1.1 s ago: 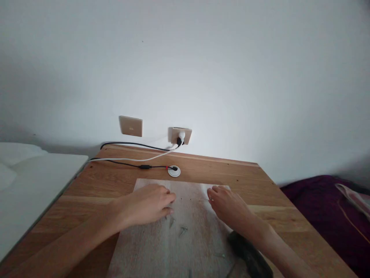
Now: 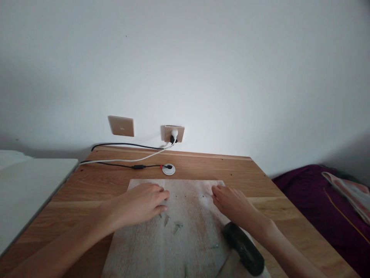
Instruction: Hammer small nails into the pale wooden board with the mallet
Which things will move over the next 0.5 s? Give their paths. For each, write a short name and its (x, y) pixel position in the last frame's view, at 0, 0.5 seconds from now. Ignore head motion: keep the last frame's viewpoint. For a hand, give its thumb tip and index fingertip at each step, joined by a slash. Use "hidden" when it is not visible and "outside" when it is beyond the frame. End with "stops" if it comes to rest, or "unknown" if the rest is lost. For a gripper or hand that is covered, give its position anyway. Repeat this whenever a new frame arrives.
left hand: (163, 208)/(162, 207) (190, 247)/(179, 251)
right hand: (211, 200)/(215, 197) (206, 211)/(205, 212)

